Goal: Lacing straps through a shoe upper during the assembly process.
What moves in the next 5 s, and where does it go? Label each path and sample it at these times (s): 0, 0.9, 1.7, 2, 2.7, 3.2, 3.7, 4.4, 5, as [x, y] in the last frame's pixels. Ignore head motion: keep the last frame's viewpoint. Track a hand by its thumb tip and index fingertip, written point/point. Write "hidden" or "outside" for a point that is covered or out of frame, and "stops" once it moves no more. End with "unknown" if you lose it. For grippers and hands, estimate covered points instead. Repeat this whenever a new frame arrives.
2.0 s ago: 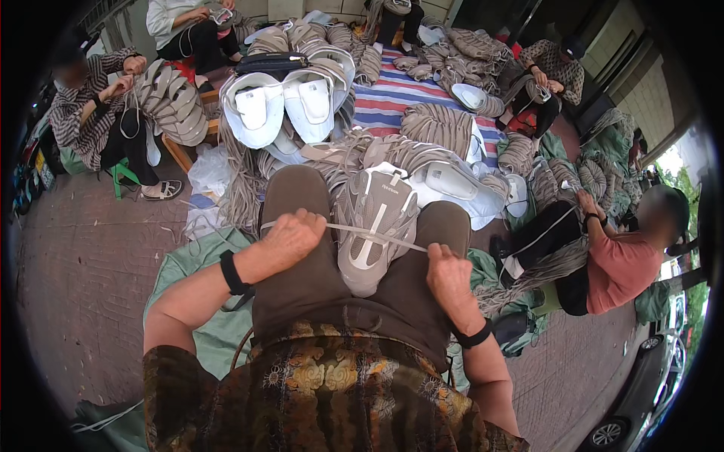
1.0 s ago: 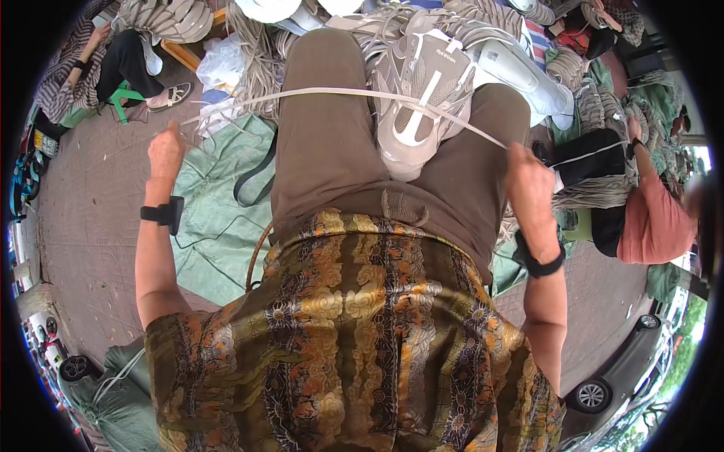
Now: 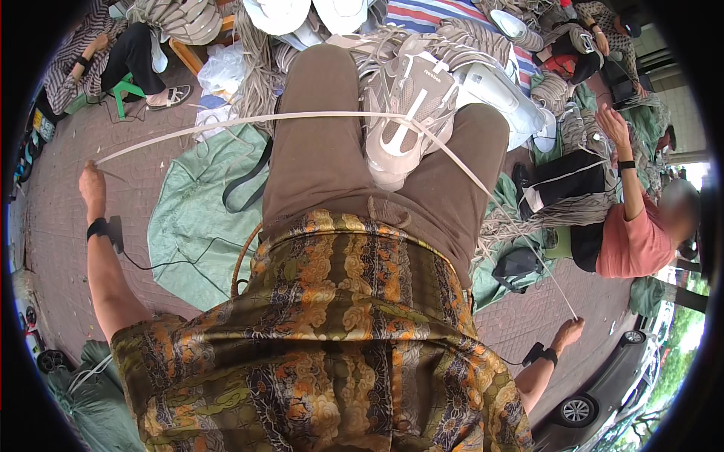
flat beige shoelace: [390, 115] [385, 119] [388, 122] [384, 121] [399, 119] stops
left hand: [95, 165]/[94, 162] [103, 226]/[104, 229] [118, 247]/[116, 246] [141, 189]/[141, 183] [386, 104]/[392, 103] [381, 108]/[387, 104] [387, 109]/[393, 104] [387, 107]/[397, 104] [397, 105]/[402, 103]
right hand: [574, 322]/[579, 317] [459, 126]/[455, 122] [435, 129]/[436, 124] [433, 134]/[432, 129] [431, 131]/[428, 122] [432, 130]/[429, 121] [432, 130]/[429, 122] [444, 138]/[437, 127] [433, 117]/[430, 112]

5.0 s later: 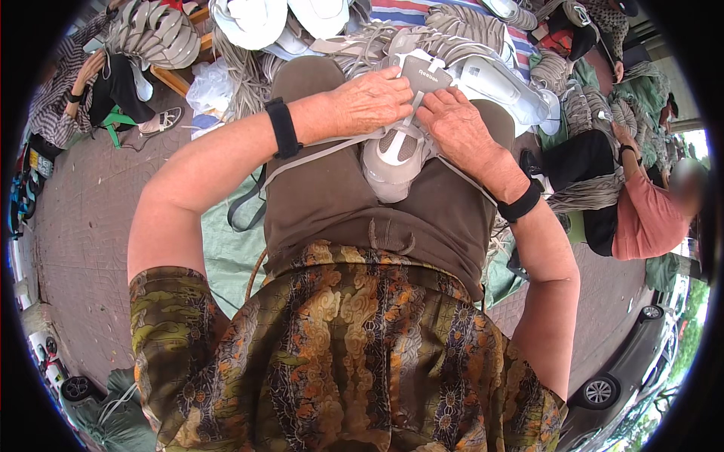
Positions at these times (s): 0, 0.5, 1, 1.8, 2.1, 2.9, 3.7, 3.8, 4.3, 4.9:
flat beige shoelace: [400, 129] [398, 134] [380, 134] [401, 139] [403, 134] [401, 137] [399, 131] [399, 132] [409, 131] [421, 138]
left hand: [392, 113]/[397, 110] [381, 124]/[381, 115] [367, 121]/[374, 120] [381, 129]/[381, 123] [384, 126]/[384, 121] [387, 125]/[385, 123] [385, 123]/[385, 117] [388, 121]/[385, 114] [416, 87]/[411, 93] [419, 102]/[420, 105]
right hand: [432, 122]/[428, 116] [433, 141]/[428, 128] [413, 128]/[414, 121] [424, 140]/[426, 135] [431, 141]/[436, 134] [418, 129]/[422, 129] [407, 101]/[410, 103] [408, 100]/[409, 102] [422, 92]/[419, 98] [423, 98]/[425, 100]

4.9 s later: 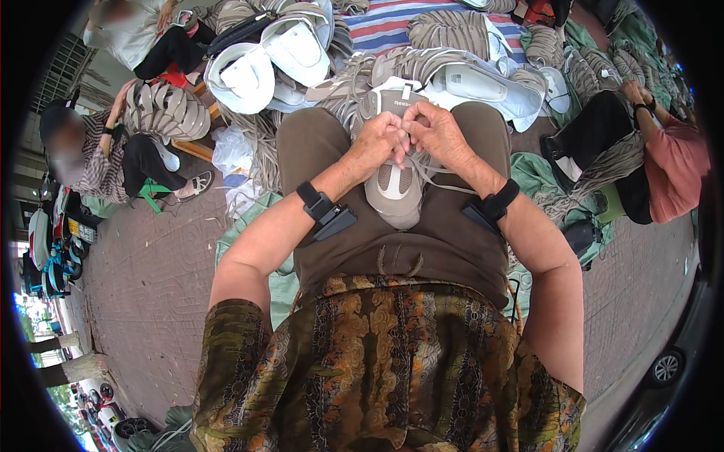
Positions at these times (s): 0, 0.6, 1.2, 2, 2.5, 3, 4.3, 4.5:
taupe and white shoe upper: [396, 154] [396, 154] [396, 154] [395, 172] [396, 155] stops
flat beige shoelace: [414, 162] [413, 163] [410, 162] [397, 165] [393, 158] [371, 169] [401, 134] [402, 130]
left hand: [403, 128]/[406, 131] [401, 140]/[403, 145] [402, 135]/[407, 136] [450, 62]/[461, 78] unknown
right hand: [405, 123]/[407, 125] [409, 121]/[406, 121] [408, 137]/[406, 137] [406, 135]/[396, 134] [422, 97]/[408, 106] [392, 135]/[392, 152] [399, 27]/[406, 66] [416, 19]/[419, 52]

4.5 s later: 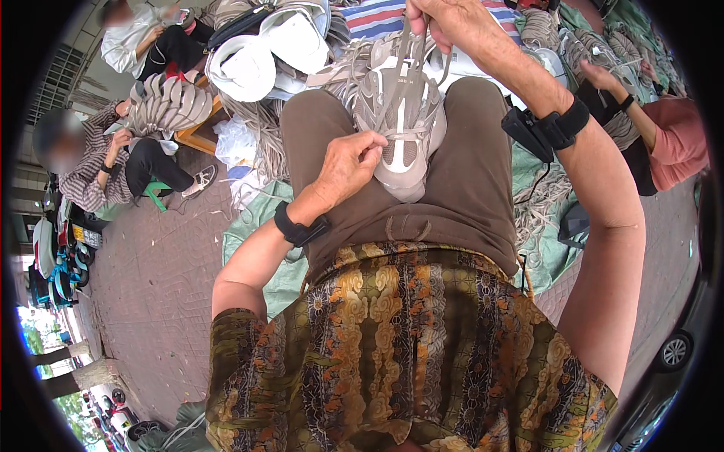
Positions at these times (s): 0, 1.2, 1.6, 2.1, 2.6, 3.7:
taupe and white shoe upper: [400, 127] [401, 129] [404, 127] [401, 119] [401, 119] [387, 98]
flat beige shoelace: [404, 96] [413, 90] [410, 89] [408, 120] [409, 117] [423, 67]
left hand: [377, 149]/[383, 144] [405, 135]/[403, 123] [407, 132]/[402, 129] [414, 178]/[424, 168] [381, 132]/[382, 117] [396, 143]/[389, 128]
right hand: outside/[416, 22] outside/[424, 22] [439, 2]/[428, 23] outside/[441, 14] [386, 2]/[388, 33] outside/[431, 19]

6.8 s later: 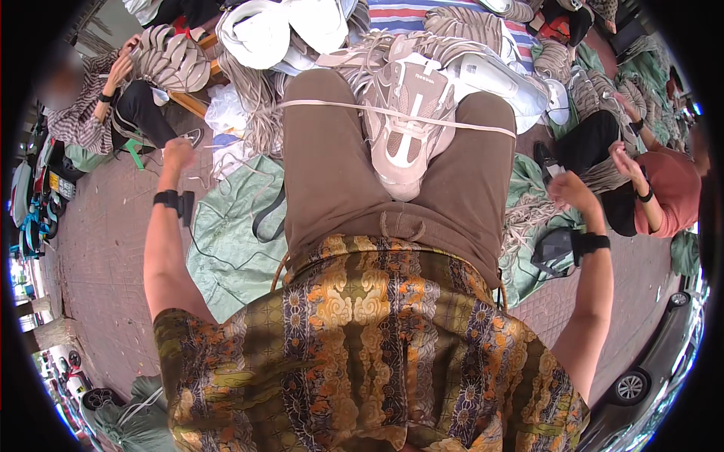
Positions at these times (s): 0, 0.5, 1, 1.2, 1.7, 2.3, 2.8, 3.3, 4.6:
flat beige shoelace: [407, 118] [419, 121] [419, 122] [421, 119] [422, 119] [414, 119] [411, 124] [408, 125] [402, 128]
left hand: [195, 140]/[196, 141] [372, 123]/[380, 110] [368, 99]/[364, 99] [365, 94]/[362, 94] [307, 90]/[303, 83] [180, 136]/[178, 138] [167, 190]/[167, 191] [177, 214]/[177, 212] [300, 109]/[310, 101]
right hand: [556, 189]/[555, 192] [465, 139]/[460, 129] [488, 141]/[485, 135] [495, 146]/[494, 139] [599, 205]/[598, 202] [621, 305]/[623, 298] [581, 210]/[579, 201] [453, 123]/[447, 123] [447, 126]/[447, 121]

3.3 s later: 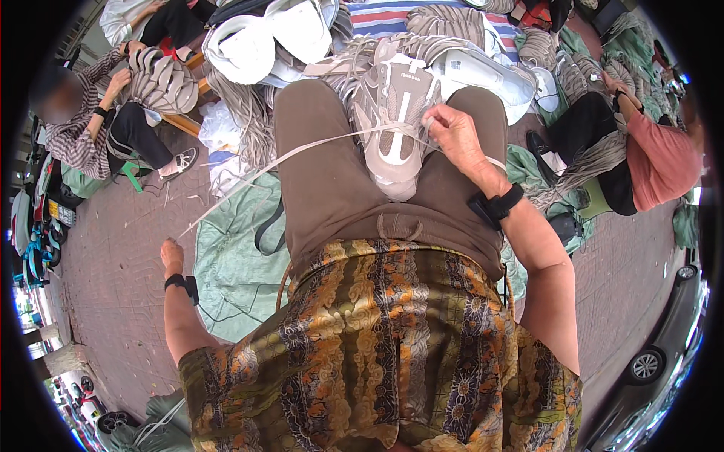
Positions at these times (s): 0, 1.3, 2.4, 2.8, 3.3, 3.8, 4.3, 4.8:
left hand: [175, 243]/[175, 241] [283, 124]/[292, 115] [369, 119]/[374, 116] [370, 115]/[375, 114] [371, 119]/[377, 116] [372, 112]/[375, 107] [376, 111]/[381, 106] [380, 111]/[386, 104]

